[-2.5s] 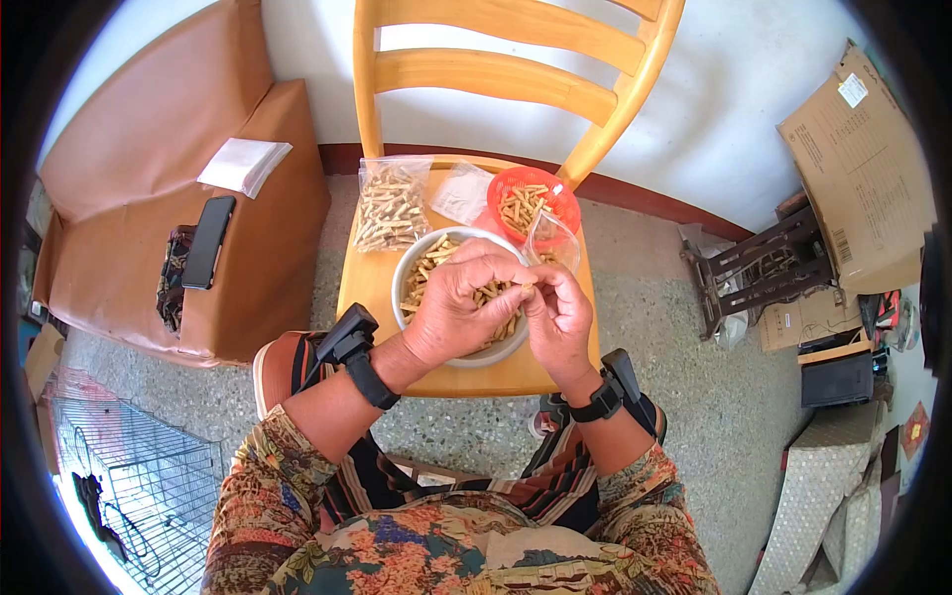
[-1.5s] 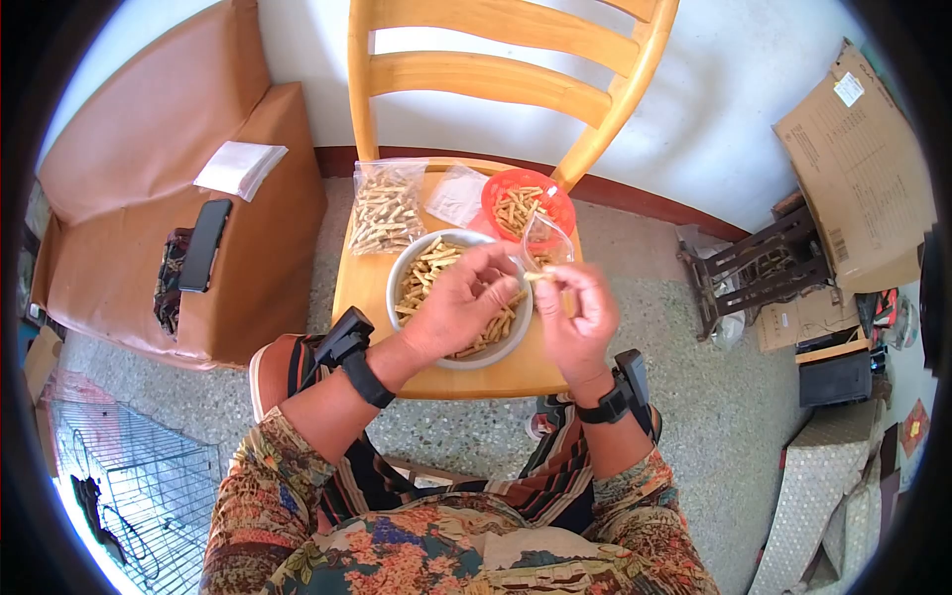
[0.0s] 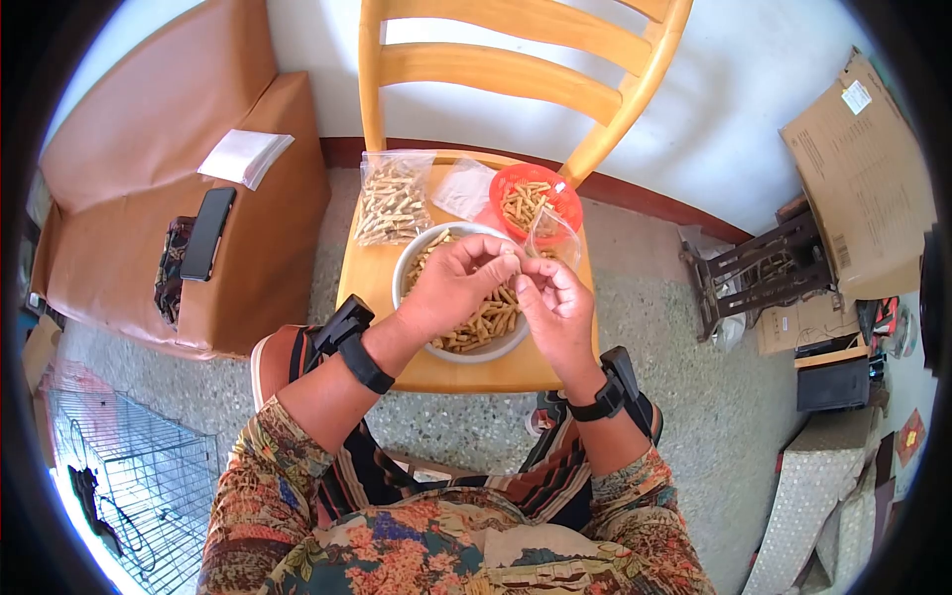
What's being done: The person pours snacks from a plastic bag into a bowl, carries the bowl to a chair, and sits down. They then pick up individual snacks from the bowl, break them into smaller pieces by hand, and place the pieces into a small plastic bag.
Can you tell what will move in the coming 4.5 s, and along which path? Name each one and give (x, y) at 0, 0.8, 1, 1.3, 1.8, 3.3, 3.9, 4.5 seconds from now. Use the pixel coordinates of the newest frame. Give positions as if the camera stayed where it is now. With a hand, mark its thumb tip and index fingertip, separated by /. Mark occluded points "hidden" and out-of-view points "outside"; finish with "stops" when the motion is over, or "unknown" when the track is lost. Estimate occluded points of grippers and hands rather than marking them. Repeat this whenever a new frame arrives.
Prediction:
tan snack stick: (518, 260) (528, 271) (527, 277) (525, 277) (528, 284) hidden hidden hidden
left hand: (512, 259)/(521, 257) (526, 281)/(540, 266) (526, 287)/(536, 275) (526, 289)/(535, 274) (529, 289)/(537, 279) (451, 211)/(477, 214) (514, 260)/(518, 256) (515, 272)/(520, 265)
right hand: (520, 280)/(521, 267) (527, 284)/(535, 267) (523, 284)/(532, 267) (520, 286)/(527, 271) (517, 289)/(525, 274) (490, 318)/(486, 310) (514, 282)/(511, 273) (518, 283)/(517, 275)

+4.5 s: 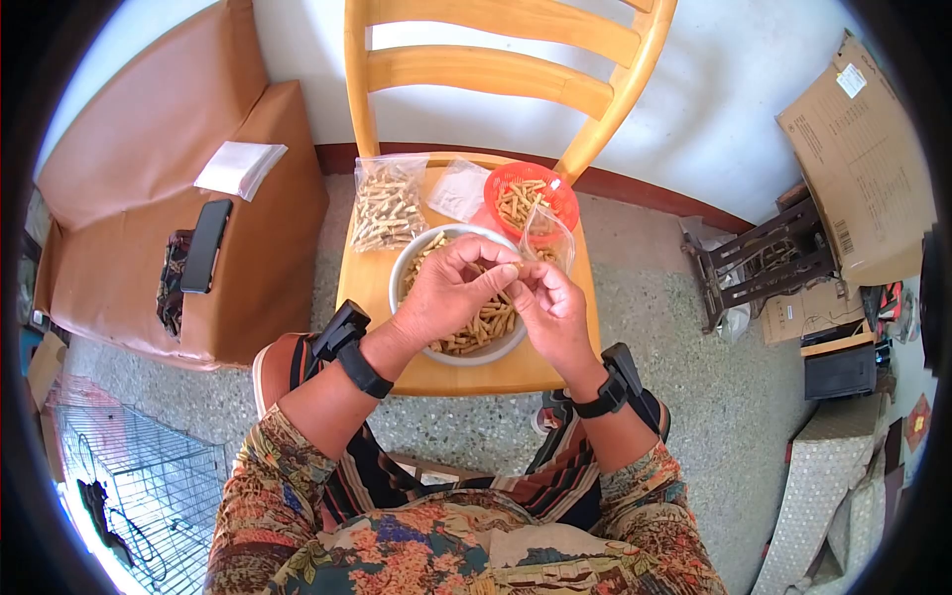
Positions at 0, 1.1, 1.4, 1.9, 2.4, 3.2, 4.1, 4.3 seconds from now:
left hand: (509, 273)/(514, 265) (500, 269)/(498, 269) (507, 266)/(510, 268) (517, 292)/(526, 277) (521, 297)/(524, 281) (519, 295)/(526, 273) (455, 219)/(464, 200) (445, 213)/(458, 196)
right hand: (513, 283)/(512, 275) (512, 298)/(509, 287) (523, 290)/(513, 286) (528, 291)/(512, 284) (524, 291)/(509, 281) (527, 288)/(513, 274) (628, 235)/(630, 217) (540, 284)/(536, 274)

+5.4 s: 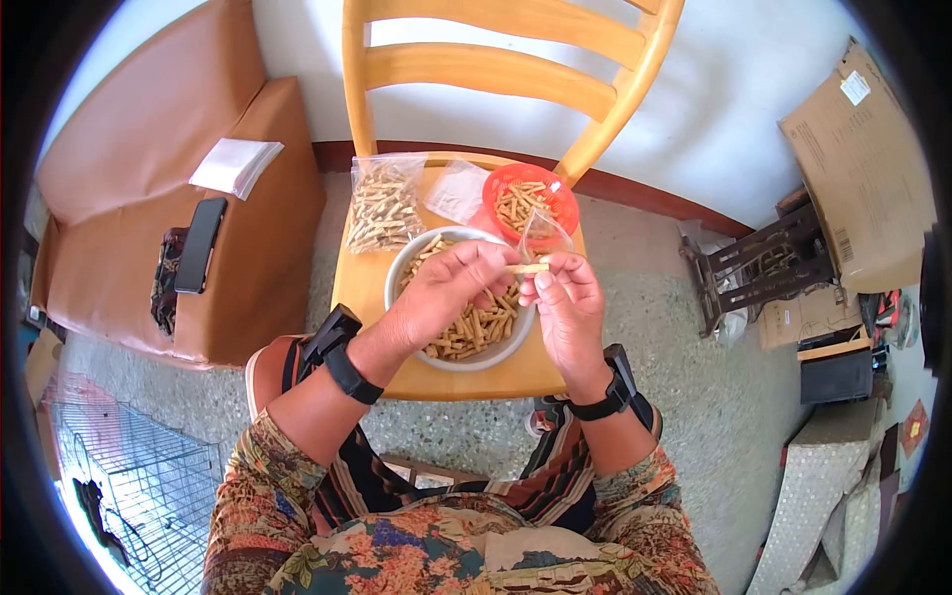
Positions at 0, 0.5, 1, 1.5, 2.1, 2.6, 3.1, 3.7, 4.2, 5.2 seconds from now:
tan snack stick: (528, 268) (518, 283) (511, 276) (513, 280) (518, 279) hidden hidden hidden hidden hidden
left hand: (499, 258)/(513, 266) (517, 296)/(519, 278) (494, 257)/(502, 258) (496, 266)/(522, 278) (508, 277)/(522, 265) (471, 238)/(484, 230) (456, 217)/(458, 225) (450, 231)/(463, 225) (508, 275)/(512, 260) (515, 290)/(513, 270)
right hand: (544, 276)/(546, 262) (518, 291)/(514, 276) (511, 294)/(522, 274) (511, 289)/(519, 274) (521, 287)/(526, 269) (574, 251)/(584, 235) (493, 291)/(495, 278) (520, 271)/(523, 263) (516, 273)/(507, 262) (524, 287)/(520, 271)

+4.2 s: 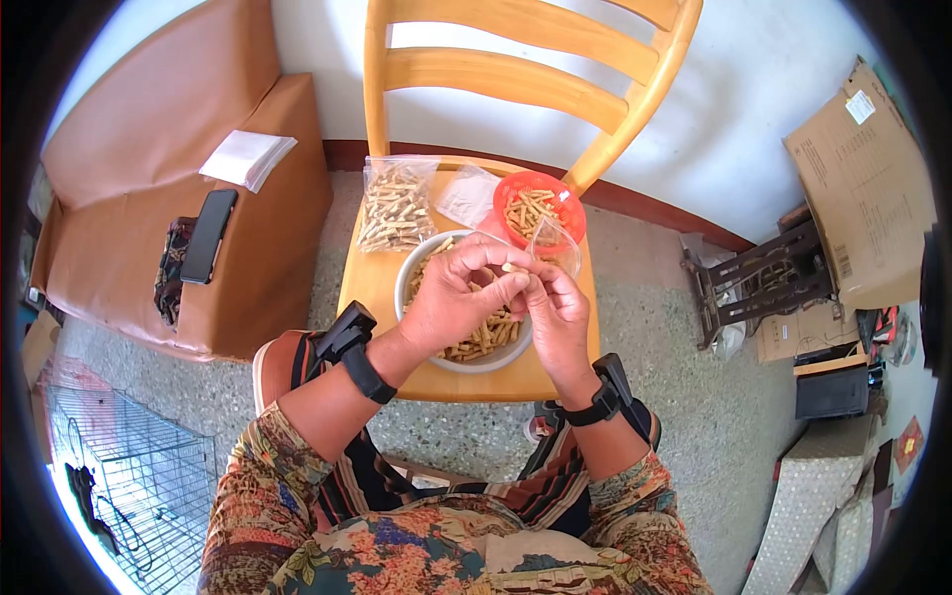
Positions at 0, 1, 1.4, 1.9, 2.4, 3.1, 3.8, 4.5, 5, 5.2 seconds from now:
tan snack stick: (515, 269) (518, 279) (527, 285) (529, 289) (572, 256) hidden hidden hidden hidden hidden
tan snack stick: hidden hidden hidden hidden hidden hidden (535, 268) (521, 274) stops
left hand: (522, 279)/(526, 265) (528, 294)/(526, 274) (529, 300)/(527, 285) (531, 301)/(528, 290) (503, 250)/(502, 225) (473, 230)/(480, 220) (513, 270)/(523, 263) (519, 286)/(526, 271) (519, 283)/(524, 266) (521, 288)/(522, 276)
right hand: (528, 277)/(519, 267) (536, 292)/(532, 276) (528, 292)/(518, 283) (523, 297)/(512, 290) (579, 275)/(588, 260) (509, 292)/(507, 276) (545, 277)/(542, 265) (527, 286)/(526, 275) (523, 288)/(524, 279) (520, 290)/(522, 284)

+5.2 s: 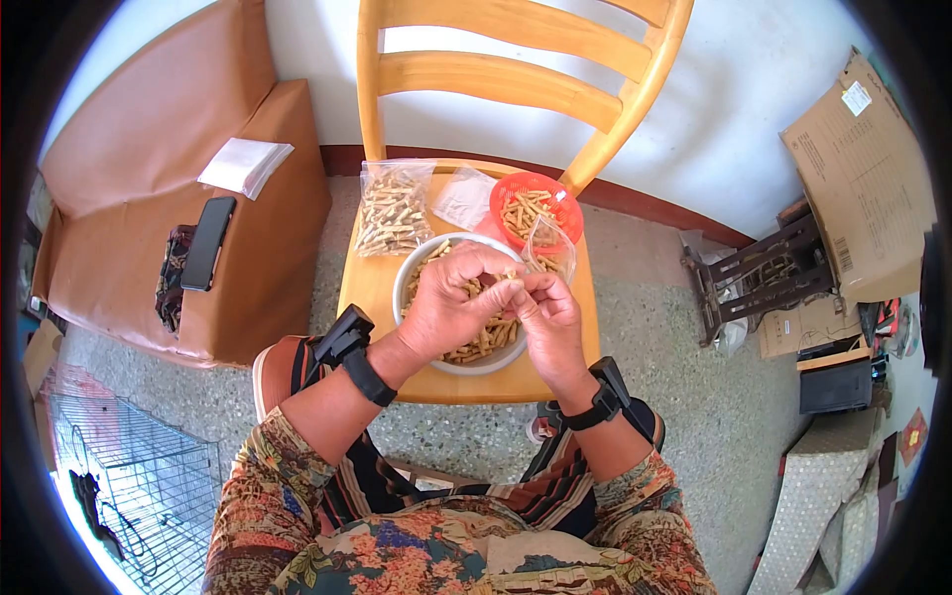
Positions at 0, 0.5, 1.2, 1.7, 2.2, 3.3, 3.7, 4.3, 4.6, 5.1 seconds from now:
small clear plastic bag: (549, 250) (549, 250) (549, 250) (549, 250) (549, 250) (549, 250) (570, 274) (598, 288) (590, 295) (577, 270)
left hand: (516, 289)/(517, 278) (516, 290)/(519, 279) (515, 279)/(521, 270) (496, 256)/(521, 262) (500, 267)/(521, 276) (504, 251)/(509, 248) (542, 249)/(533, 227) (580, 259)/(566, 268) (577, 244)/(568, 254) (562, 234)/(554, 247)
right hand: (517, 291)/(518, 285) (518, 288)/(519, 288) (521, 286)/(519, 282) (522, 296)/(529, 271) (530, 294)/(533, 281) (574, 267)/(583, 261) (593, 256)/(588, 270) (619, 264)/(619, 270) (616, 266)/(619, 256) (608, 247)/(609, 239)

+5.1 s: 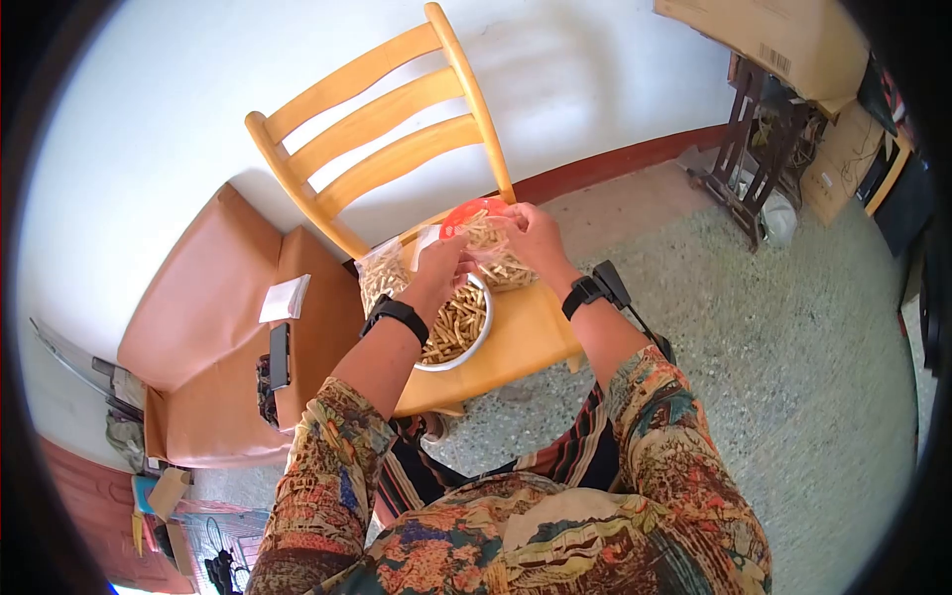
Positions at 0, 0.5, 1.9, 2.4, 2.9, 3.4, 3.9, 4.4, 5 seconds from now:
small clear plastic bag: (495, 253) (474, 258) (506, 246) stops
tan snack stick: hidden hidden (428, 307) (422, 272) (420, 278) (417, 276) (405, 276) (406, 279) (419, 287)
left hand: (464, 236)/(464, 248) (400, 243)/(402, 235) (387, 276)/(396, 271) (409, 278)/(424, 275) (419, 284)/(416, 276) (419, 284)/(413, 276) (397, 278)/(402, 267) (396, 281)/(407, 262) (413, 280)/(431, 272)
right hand: (502, 223)/(506, 216) (511, 238)/(506, 233) (440, 305)/(437, 299) (437, 278)/(437, 268) (433, 290)/(431, 280) (434, 295)/(431, 278) (431, 292)/(424, 270) (430, 292)/(422, 271) (421, 289)/(413, 277)

